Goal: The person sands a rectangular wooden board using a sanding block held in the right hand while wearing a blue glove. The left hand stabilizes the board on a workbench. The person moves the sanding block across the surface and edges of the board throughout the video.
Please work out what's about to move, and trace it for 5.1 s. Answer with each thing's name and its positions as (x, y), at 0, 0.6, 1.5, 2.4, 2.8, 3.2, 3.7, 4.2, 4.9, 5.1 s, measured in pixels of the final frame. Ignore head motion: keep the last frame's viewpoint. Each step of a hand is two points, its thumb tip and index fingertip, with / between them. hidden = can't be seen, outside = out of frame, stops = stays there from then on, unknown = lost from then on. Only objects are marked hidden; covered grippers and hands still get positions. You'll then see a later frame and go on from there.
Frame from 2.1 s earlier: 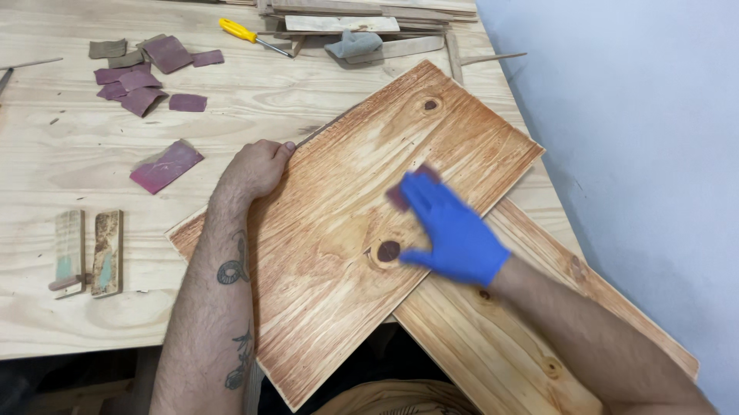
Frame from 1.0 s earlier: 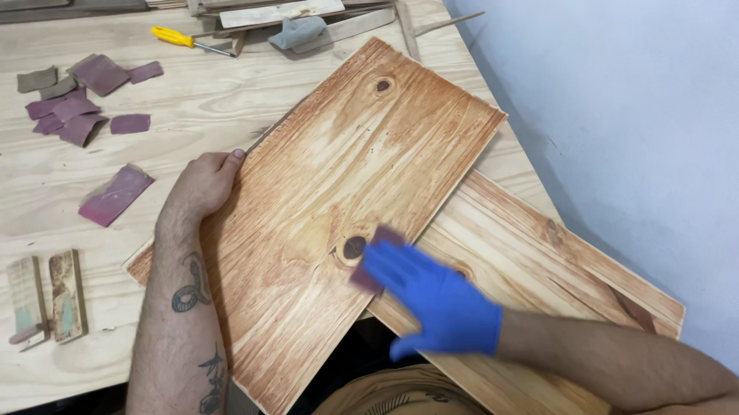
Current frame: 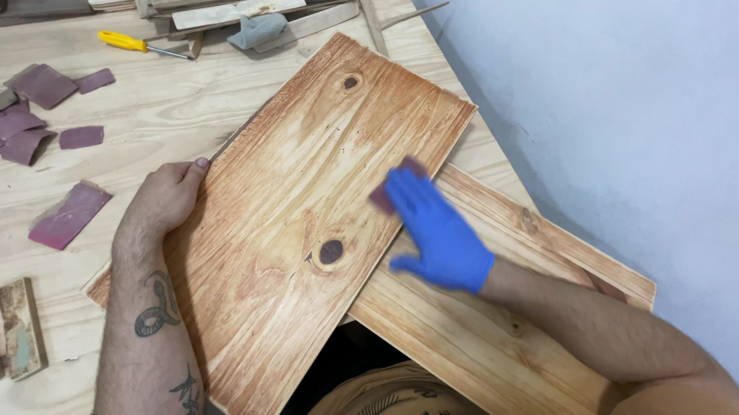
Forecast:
purple sandpaper piece: (398, 186) (381, 150) (329, 117) (205, 309) (267, 318) (287, 352) (326, 300) (381, 217) (450, 105) (406, 148)
left hand: (203, 159)/(201, 184) (212, 162)/(215, 181) (224, 169)/(209, 189) (198, 156)/(198, 186) (199, 155)/(201, 183) (197, 156)/(196, 189) (199, 156)/(189, 198) (199, 157)/(192, 193) (203, 159)/(196, 196) (203, 157)/(199, 191)
right hand: (386, 265)/(380, 176) (350, 222)/(368, 149) (301, 183)/(317, 115) (248, 389)/(196, 314) outside/(264, 324) outside/(283, 363) (369, 395)/(317, 307) (380, 304)/(364, 213) (418, 154)/(437, 97) (372, 221)/(384, 152)

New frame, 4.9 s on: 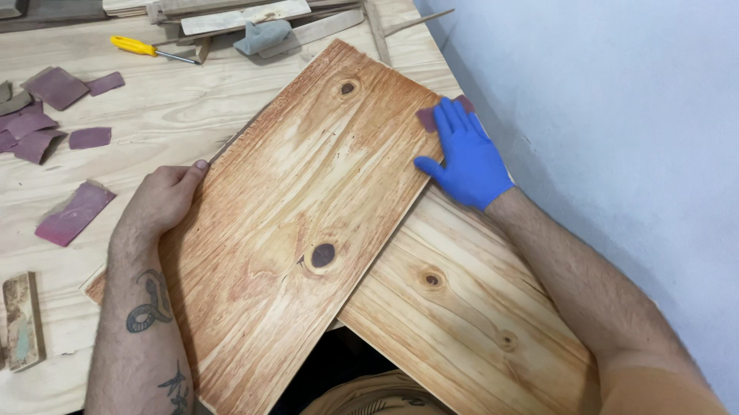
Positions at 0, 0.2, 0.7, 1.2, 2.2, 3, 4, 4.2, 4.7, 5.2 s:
purple sandpaper piece: (446, 113) (401, 155) (402, 83) (290, 194) (283, 94) (368, 186) (408, 157) (351, 231) (365, 189) (375, 92)
left hand: (203, 162)/(196, 198) (203, 160)/(200, 193) (212, 165)/(210, 189) (218, 165)/(212, 188) (205, 161)/(202, 189) (205, 161)/(210, 182) (205, 170)/(207, 192) (206, 170)/(204, 193) (205, 169)/(208, 191) (205, 167)/(211, 183)
right hand: (414, 161)/(434, 104) (366, 227)/(380, 159) (351, 121)/(393, 79) (281, 277)/(280, 198) (258, 143)/(272, 85) (355, 266)/(355, 186) (373, 227)/(398, 146) (350, 329)/(340, 233) (338, 274)/(352, 181) (332, 133)/(367, 87)

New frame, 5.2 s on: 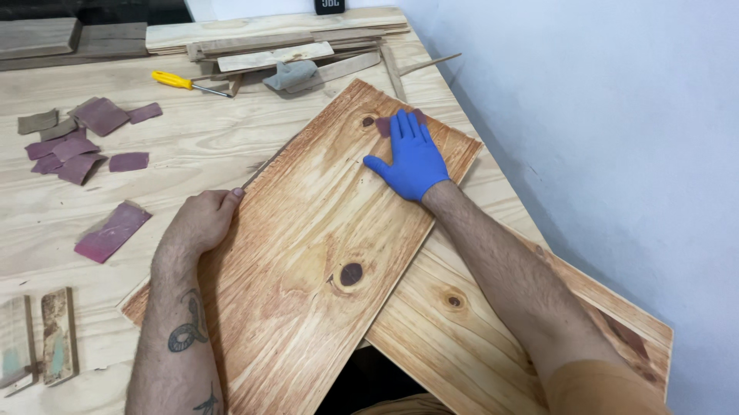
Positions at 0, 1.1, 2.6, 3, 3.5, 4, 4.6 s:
purple sandpaper piece: (401, 123) (327, 254) (407, 233) (448, 184) (408, 214) (440, 181) (430, 175)
stained wooden board with two dark knots: (313, 244) (312, 252) (314, 239) (316, 244) (328, 238) stops
left hand: (239, 188)/(241, 204) (249, 186)/(244, 211) (247, 188)/(234, 221) (246, 194)/(232, 225) (325, 189)/(329, 184) (436, 179)/(436, 180) (421, 181)/(424, 177)
right hand: (361, 159)/(392, 118) (326, 342)/(314, 250) (403, 309)/(396, 227) (436, 240)/(434, 181) (402, 283)/(393, 218) (446, 219)/(439, 177) (439, 208)/(448, 164)

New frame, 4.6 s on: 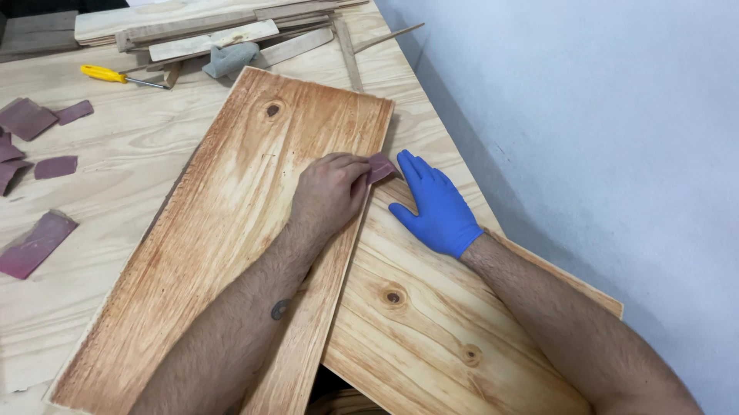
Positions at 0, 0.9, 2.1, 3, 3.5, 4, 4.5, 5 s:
purple sandpaper piece: (376, 168) (326, 116) (379, 123) (342, 184) (337, 168) (280, 129) (344, 169) (324, 162)
stained wooden board with two dark knots: (240, 256) (254, 254) (265, 257) (262, 259) (246, 248) (246, 248) (246, 248) (266, 242)
left hand: (366, 176)/(371, 170) (345, 140)/(332, 124) (410, 166)/(402, 130) (336, 204)/(345, 187) (342, 203)/(347, 179) (306, 158)/(294, 129) (348, 198)/(359, 179) (339, 196)/(337, 169)
right hand: (388, 203)/(398, 155) (343, 328)/(312, 268) (352, 376)/(291, 329) (335, 381)/(289, 326) (317, 369)/(297, 366) unknown

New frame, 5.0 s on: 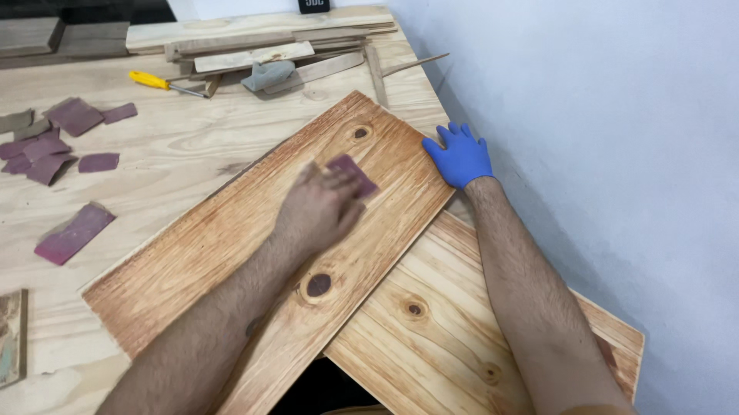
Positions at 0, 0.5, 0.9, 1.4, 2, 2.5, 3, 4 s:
purple sandpaper piece: (352, 176) (349, 165) (359, 170) (348, 164) (376, 189) (343, 182) (307, 184) (309, 180)
stained wooden board with two dark knots: (284, 250) (287, 250) (289, 252) (290, 249) (292, 249) (294, 248) (300, 247) (291, 250)
left hand: (364, 209)/(363, 184) (365, 203)/(359, 172) (380, 212)/(371, 177) (372, 203)/(360, 170) (393, 238)/(388, 197) (365, 229)/(359, 192) (353, 231)/(324, 193) (350, 231)/(326, 186)
right hand: (421, 140)/(436, 129) (431, 136)/(457, 134) (433, 143)/(461, 159) (429, 146)/(460, 159) stops

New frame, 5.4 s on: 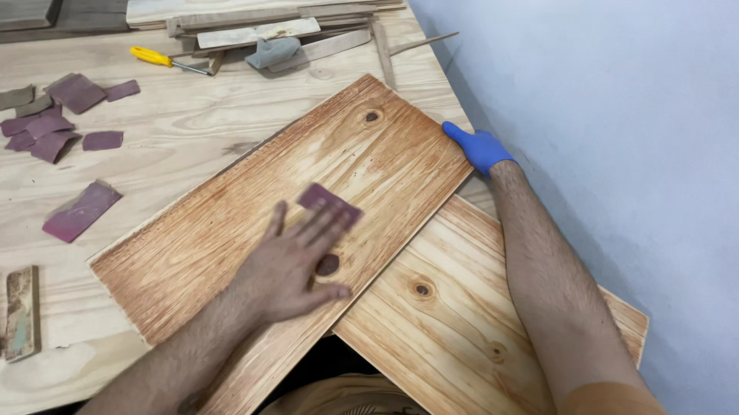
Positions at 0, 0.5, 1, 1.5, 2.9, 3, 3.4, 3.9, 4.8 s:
purple sandpaper piece: (329, 207) (318, 256) (246, 212) (198, 221) (235, 282) (179, 265) (292, 307) (273, 274) (165, 335)
stained wooden board with two dark knots: (296, 227) (297, 227) (304, 225) (308, 218) (311, 211) (312, 212) (299, 230) stops
left hand: (352, 294)/(351, 215) (333, 353)/(338, 268) (290, 280)/(272, 217) (249, 277)/(228, 212) (284, 367)/(266, 281) (249, 319)/(206, 260) (337, 411)/(316, 316) (333, 361)/(300, 279) outside/(205, 333)
right hand: (444, 124)/(461, 139) (445, 123)/(464, 137) (441, 128)/(466, 143) (445, 124)/(463, 140) (441, 123)/(461, 138) (442, 126)/(467, 141) (351, 181)/(360, 135) (297, 241)/(292, 184) (301, 237)/(295, 183)

